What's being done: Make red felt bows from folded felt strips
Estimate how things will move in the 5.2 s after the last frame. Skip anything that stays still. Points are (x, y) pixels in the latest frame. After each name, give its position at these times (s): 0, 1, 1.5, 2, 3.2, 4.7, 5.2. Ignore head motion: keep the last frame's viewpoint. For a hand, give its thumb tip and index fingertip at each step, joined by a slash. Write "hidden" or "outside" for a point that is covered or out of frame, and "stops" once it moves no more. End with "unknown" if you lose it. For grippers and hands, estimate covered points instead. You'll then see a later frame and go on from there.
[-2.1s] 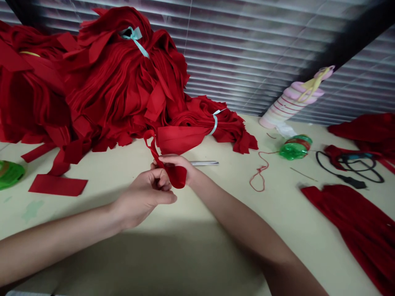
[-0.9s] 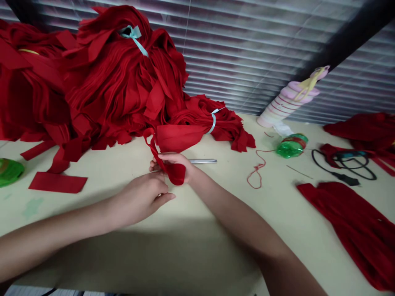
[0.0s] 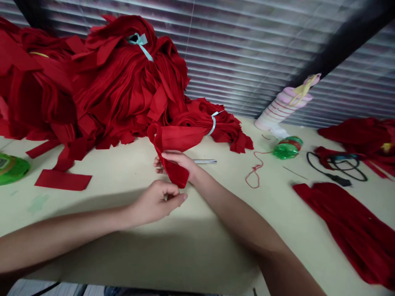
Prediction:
red felt bow loop with pinched middle: (167, 163) (171, 184) (174, 182) (177, 183) (179, 190) (174, 183) (172, 183)
left hand: (186, 194)/(174, 210) (157, 199)/(166, 202) (173, 183)/(174, 184) (176, 184)/(176, 184) (173, 190)/(168, 191) (172, 218)/(169, 178) (168, 223)/(166, 182)
right hand: (159, 153)/(159, 159) (204, 179)/(199, 171) (195, 195)/(192, 184) (198, 190)/(196, 185) (197, 191)/(201, 184) (197, 195)/(191, 184) (185, 210)/(179, 185)

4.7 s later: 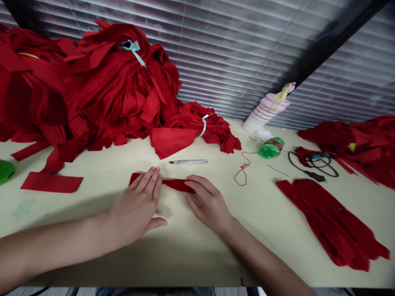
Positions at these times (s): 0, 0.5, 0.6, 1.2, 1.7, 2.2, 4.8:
red felt bow loop with pinched middle: (165, 182) (165, 183) (165, 183) (162, 182) (162, 174) stops
left hand: (165, 216)/(161, 178) (160, 222)/(159, 182) (154, 222)/(157, 183) (143, 221)/(148, 184) (128, 221)/(138, 184) (121, 219)/(127, 177) unknown
right hand: (188, 192)/(182, 182) (177, 208)/(171, 184) (178, 208)/(172, 185) (181, 211)/(177, 185) (190, 213)/(186, 184) (190, 212)/(189, 183) (189, 195)/(185, 188)

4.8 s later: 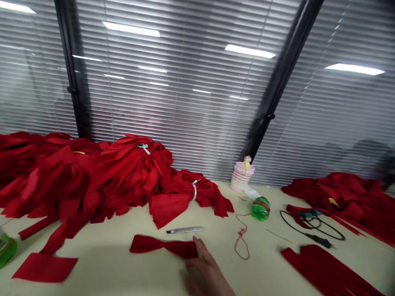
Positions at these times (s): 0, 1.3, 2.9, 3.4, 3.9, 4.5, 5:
right hand: (191, 280)/(186, 268) (194, 266)/(188, 258) (189, 204)/(189, 198) (188, 204)/(188, 198) (191, 204)/(191, 206) stops

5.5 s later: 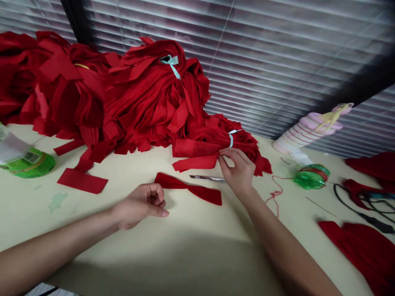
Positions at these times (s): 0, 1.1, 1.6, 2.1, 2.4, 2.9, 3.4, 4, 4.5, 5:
long red felt strip: (218, 155) hidden (300, 264) (250, 229) (235, 211) (208, 184) (189, 191) (203, 214) (184, 206) (184, 205)
left hand: (170, 217)/(159, 203) (173, 248)/(180, 231) (168, 248)/(178, 222) (162, 191)/(160, 185) (149, 178)/(154, 175) (141, 166)/(133, 167) (117, 151)/(102, 162) (160, 197)/(153, 205) (175, 220)/(182, 211) (177, 213)/(182, 208)

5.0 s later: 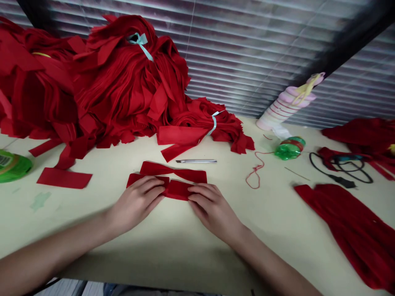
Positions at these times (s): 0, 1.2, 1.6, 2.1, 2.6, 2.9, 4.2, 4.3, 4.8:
left hand: (163, 196)/(168, 190) (167, 200)/(172, 200) (167, 202)/(171, 201) (175, 231)/(174, 200) (176, 230)/(177, 195) (177, 227)/(180, 194) (175, 223)/(180, 193) (174, 223)/(180, 193) (173, 210)/(178, 192)
right hand: (192, 199)/(187, 201) (182, 201)/(178, 198) (182, 202)/(179, 198) (191, 208)/(189, 205) (198, 222)/(195, 202) (199, 220)/(197, 198) stops

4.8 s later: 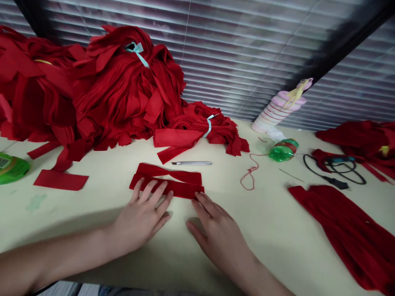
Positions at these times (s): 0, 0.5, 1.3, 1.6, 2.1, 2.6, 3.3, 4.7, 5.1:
long red felt strip: (168, 187) (173, 188) (173, 187) (173, 188) (172, 187) (172, 186) (170, 179) stops
left hand: (168, 212)/(173, 194) (168, 186)/(168, 194) (167, 182)/(168, 188) (166, 186)/(168, 190) (166, 183)/(174, 180) (170, 182)/(174, 183) (169, 181)/(173, 178) (165, 183)/(170, 182) (167, 182)/(170, 183)
right hand: (194, 219)/(192, 200) (193, 218)/(191, 200) (191, 215)/(189, 203) (175, 221)/(172, 199) (170, 217)/(170, 198) (175, 218)/(171, 200) (180, 211)/(176, 201) (191, 206)/(187, 193) (191, 208)/(188, 194)

